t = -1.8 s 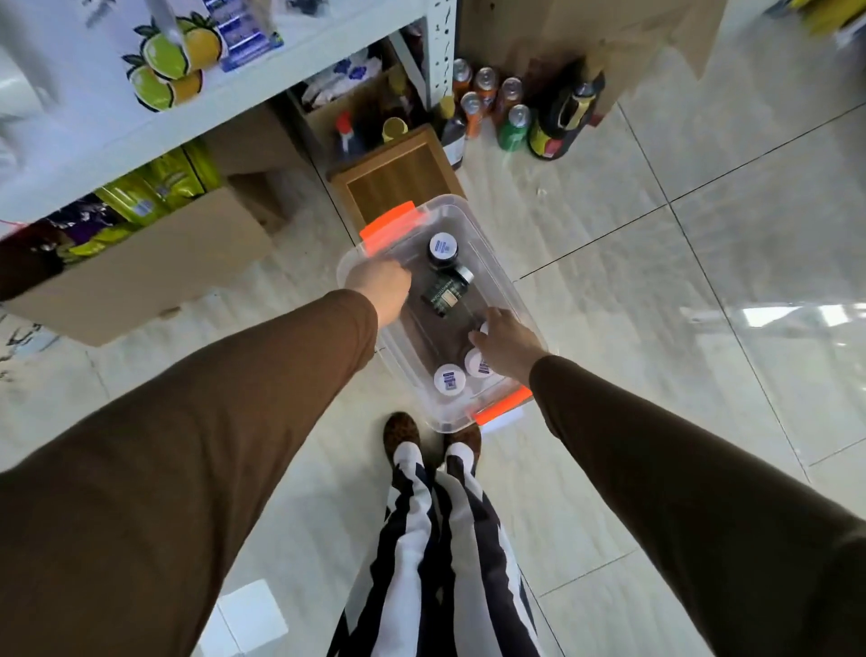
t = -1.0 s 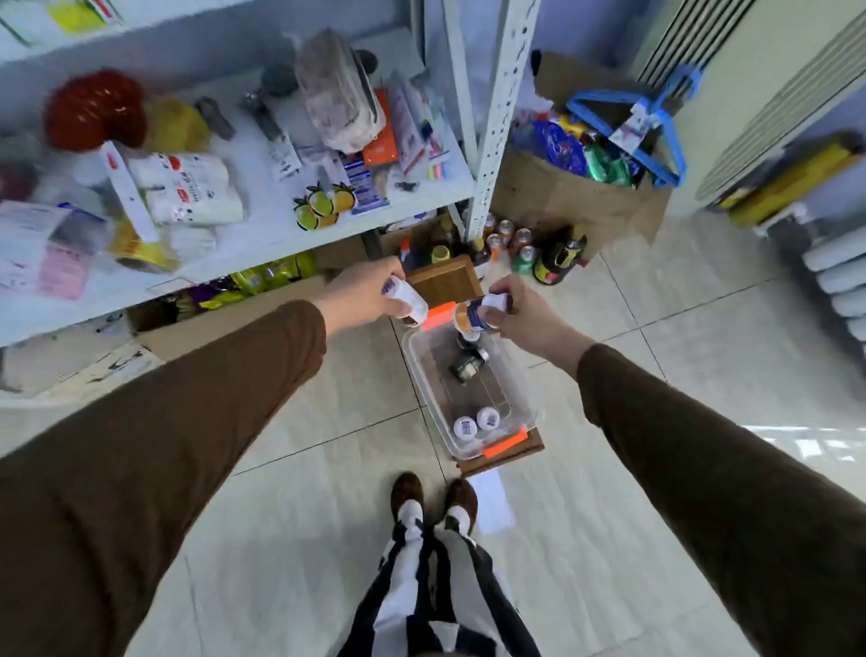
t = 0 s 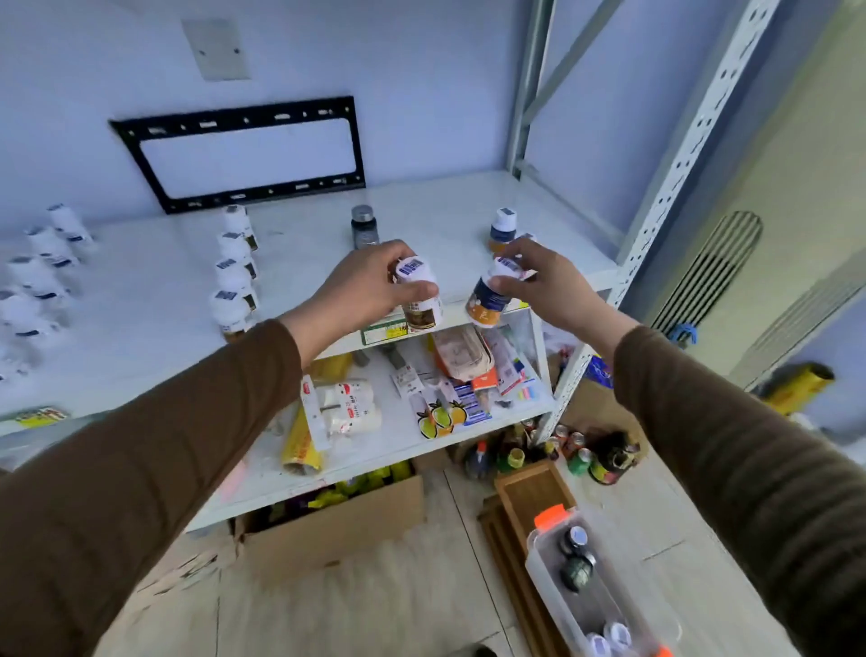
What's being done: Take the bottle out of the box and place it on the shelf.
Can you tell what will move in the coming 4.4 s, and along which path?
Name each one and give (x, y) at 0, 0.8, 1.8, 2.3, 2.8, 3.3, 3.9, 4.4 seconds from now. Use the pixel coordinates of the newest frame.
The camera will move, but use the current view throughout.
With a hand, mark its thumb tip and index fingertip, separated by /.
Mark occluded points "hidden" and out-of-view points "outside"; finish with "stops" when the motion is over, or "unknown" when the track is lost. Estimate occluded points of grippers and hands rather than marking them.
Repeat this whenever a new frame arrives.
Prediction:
white bottle with brown label: (418, 293) (424, 195) (349, 162) (201, 157) (219, 177) (239, 205) stops
white bottle with blue and orange label: (494, 291) (487, 203) (486, 210) stops
left hand: (438, 288)/(420, 273) (433, 192)/(423, 189) (359, 149)/(342, 151) (217, 146)/(200, 149) (233, 168)/(217, 169) (252, 201)/(234, 204) (222, 184)/(211, 168) (252, 240)/(252, 210)
right hand: (492, 281)/(499, 261) (484, 195)/(486, 183) (395, 172)/(397, 164) (273, 195)/(278, 192) (268, 209)/(276, 207) (277, 222)/(284, 220) (273, 211)/(283, 198) (323, 262)/(331, 234)

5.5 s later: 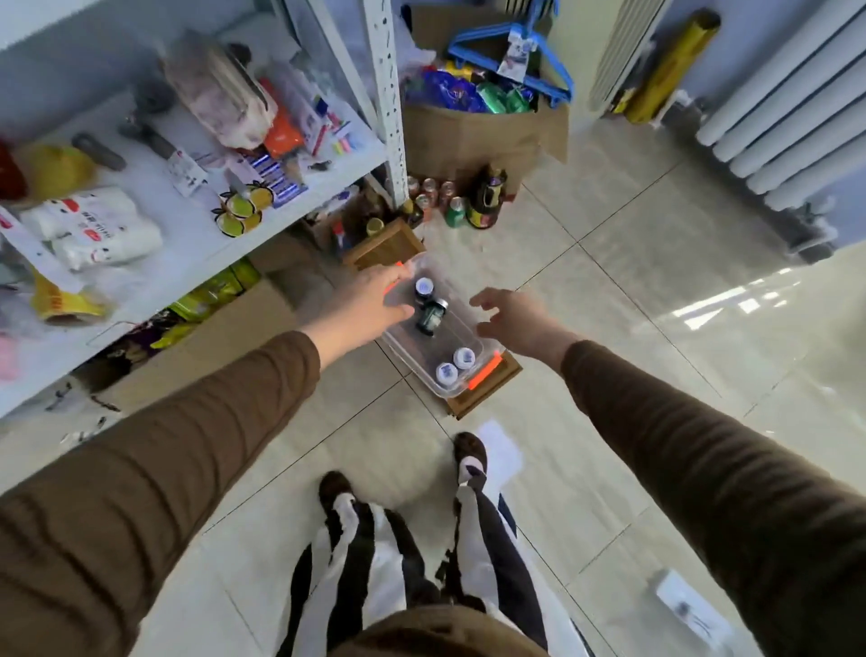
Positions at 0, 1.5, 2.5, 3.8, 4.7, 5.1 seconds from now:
dark green bottle with silver cap: (424, 290) (404, 293) outside outside outside outside
white bottle with blue and orange label: (464, 359) (450, 321) outside outside outside outside
left hand: (411, 310)/(411, 279) (411, 299)/(404, 277) outside outside outside outside
right hand: (479, 330)/(473, 306) (450, 327)/(441, 315) outside outside outside outside

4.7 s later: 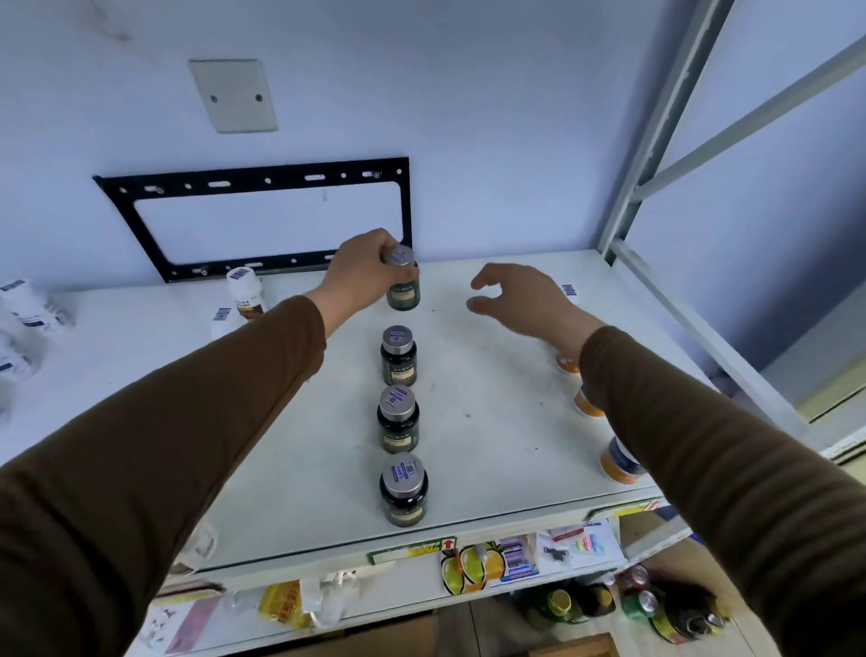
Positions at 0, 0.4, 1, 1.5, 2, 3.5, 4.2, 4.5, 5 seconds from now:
dark green bottle with silver cap: (401, 278) (392, 307) stops
left hand: (417, 270)/(399, 259) (409, 301)/(392, 291) (399, 304)/(374, 278) (333, 419)/(333, 389) outside outside outside outside outside
right hand: (470, 297)/(476, 283) (453, 334)/(460, 323) (457, 345)/(459, 327) (467, 429)/(466, 399) outside outside outside outside outside

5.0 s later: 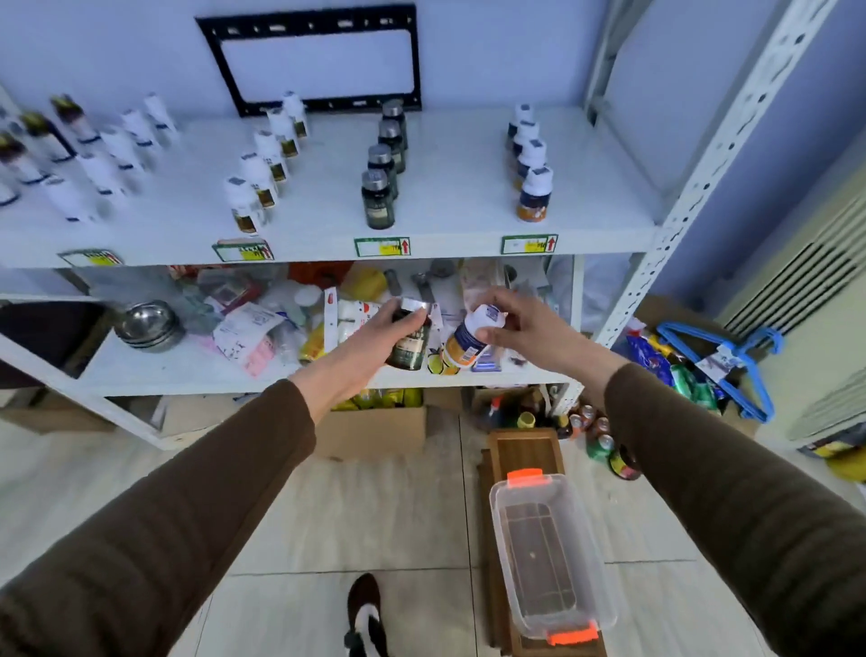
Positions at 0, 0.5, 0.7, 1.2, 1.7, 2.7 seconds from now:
dark green bottle with silver cap: (410, 335) (323, 150) (347, 107) (420, 40) (433, 45) (398, 85)
white bottle with blue and orange label: (472, 336) (369, 153) (387, 98) (475, 29) (505, 70) hidden
left hand: (428, 310)/(412, 298) (367, 166)/(370, 155) (386, 122)/(388, 115) (434, 62)/(427, 55) (440, 64)/(434, 60) (404, 107)/(397, 96)
right hand: (478, 332)/(475, 313) (430, 186)/(426, 169) (448, 137)/(448, 114) (493, 69)/(488, 54) (519, 101)/(514, 92) (470, 89)/(469, 83)

